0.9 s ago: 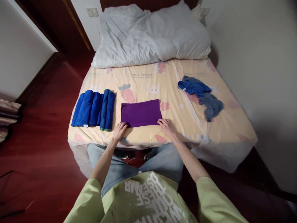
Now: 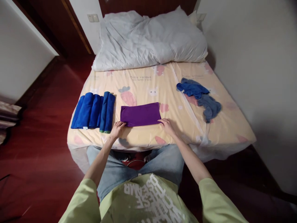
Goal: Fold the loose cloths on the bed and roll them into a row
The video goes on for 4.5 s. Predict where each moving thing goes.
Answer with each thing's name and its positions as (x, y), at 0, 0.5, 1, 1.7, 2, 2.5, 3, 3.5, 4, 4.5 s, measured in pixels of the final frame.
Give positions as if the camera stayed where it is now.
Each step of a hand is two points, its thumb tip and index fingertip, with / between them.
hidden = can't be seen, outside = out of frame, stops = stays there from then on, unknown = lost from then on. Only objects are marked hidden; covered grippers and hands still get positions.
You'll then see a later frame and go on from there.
purple cloth: (141, 115) (141, 114) (141, 113) (140, 112) (141, 124) (141, 122) (141, 122) (141, 121) (143, 117) (143, 118)
left hand: (122, 127)/(127, 124) (123, 118)/(126, 117) (124, 118)/(126, 117) (126, 122)/(129, 117) (124, 133)/(129, 129) (123, 125)/(123, 123) (125, 128)/(128, 125) (124, 127)/(128, 122) (123, 116)/(126, 114) (128, 121)/(130, 115)
right hand: (161, 123)/(157, 121) (159, 117)/(158, 116) (158, 117)/(158, 115) (158, 120)/(154, 116) (161, 131)/(156, 128) (159, 125)/(160, 123) (159, 127)/(155, 124) (160, 126)/(155, 122) (157, 116)/(158, 116) (157, 122)/(155, 118)

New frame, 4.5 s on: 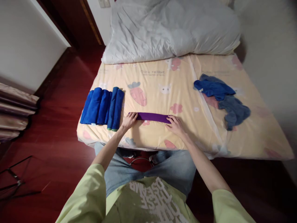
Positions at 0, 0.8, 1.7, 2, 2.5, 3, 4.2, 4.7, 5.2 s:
purple cloth: (152, 117) (131, 115) (122, 113) (122, 113) (122, 105) (122, 107) (121, 112) stops
long gray-blue towel: (235, 110) (235, 110) (235, 110) (235, 110) (235, 110) (235, 110) (235, 110) (235, 110) (244, 107)
left hand: (135, 120)/(138, 114) (131, 96)/(132, 98) (125, 97)/(127, 98) (128, 107)/(128, 101) (125, 116)/(125, 109) (123, 122)/(126, 114) (138, 160)/(144, 157) (142, 165)/(145, 164) (144, 166)/(146, 165)
right hand: (167, 123)/(164, 118) (134, 134)/(128, 130) (120, 129)/(117, 128) (119, 131)/(117, 127) (120, 131)/(120, 126) (120, 132)/(120, 134) unknown

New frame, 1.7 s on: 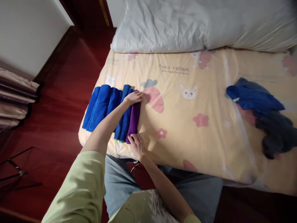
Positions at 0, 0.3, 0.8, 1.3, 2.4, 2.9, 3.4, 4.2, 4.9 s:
purple cloth: (134, 119) (134, 119) (137, 111) (136, 114) (134, 120) stops
long gray-blue towel: (278, 131) (278, 131) (278, 131) (278, 131) (278, 131) (278, 131) outside outside (212, 200)
left hand: (140, 99)/(142, 100) (142, 113)/(142, 105) (138, 125)/(139, 115) (136, 132)/(140, 123) (152, 184)/(158, 179) (153, 185)/(157, 183) (155, 185)/(157, 183) outside/(165, 210) outside
right hand: (130, 140)/(127, 137) (129, 142)/(128, 137) (131, 144)/(132, 138) (132, 148)/(131, 148) unknown

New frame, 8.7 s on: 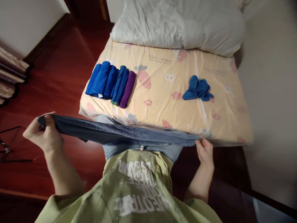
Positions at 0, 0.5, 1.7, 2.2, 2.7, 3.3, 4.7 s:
long gray-blue towel: (123, 134) (130, 133) (184, 119) (192, 100) (175, 97) (176, 93) (176, 93)
crumpled bright blue cloth: (198, 89) (198, 89) (198, 89) (198, 89) (198, 89) (197, 86) (216, 81)
left hand: (50, 115)/(54, 113) (65, 110)/(68, 111) (103, 94)/(102, 94) (136, 72)/(135, 74) (139, 79)/(137, 77) (160, 106)/(160, 99) (158, 106)/(159, 100)
right hand: (195, 139)/(196, 139) (201, 136)/(203, 138) unknown

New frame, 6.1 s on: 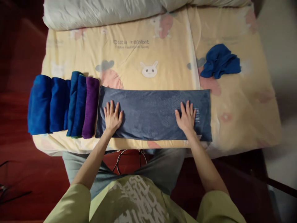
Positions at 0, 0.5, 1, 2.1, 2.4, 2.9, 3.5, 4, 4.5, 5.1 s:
left hand: (123, 110)/(118, 101) (110, 125)/(106, 115) (114, 110)/(111, 101) (109, 131)/(109, 120) (109, 136)/(108, 125) (112, 142)/(116, 141) (108, 150)/(113, 142) (106, 154)/(107, 143) (149, 167)/(149, 157) (152, 144)/(152, 139)
right hand: (179, 109)/(184, 100) (201, 127)/(205, 119) (186, 133)/(191, 125) (186, 133)/(193, 125) (185, 138)/(189, 130) (174, 144)/(169, 143) (174, 150)/(168, 144) (188, 148)/(193, 139) (190, 125)/(187, 119) (151, 95)/(151, 93)

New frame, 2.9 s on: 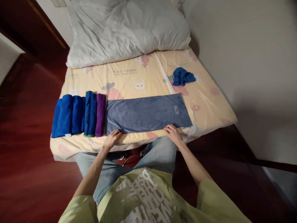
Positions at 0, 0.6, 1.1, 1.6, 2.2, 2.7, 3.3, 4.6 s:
long gray-blue towel: (148, 115) (148, 115) (148, 115) (148, 115) (146, 115) (147, 113) (147, 114) (124, 107)
left hand: (119, 136)/(122, 135) (117, 141)/(121, 136) (116, 145)/(116, 137) (150, 146)/(149, 141) (150, 129)/(149, 129) (150, 130)/(150, 130) (124, 129)/(124, 126) (64, 87)/(62, 80)
right hand: (165, 129)/(162, 130) (166, 133)/(162, 131) (176, 131)/(179, 125) (171, 112)/(169, 109) (143, 100)/(143, 99) (144, 94)/(143, 93) (156, 73)/(157, 73) (165, 76)/(167, 67)

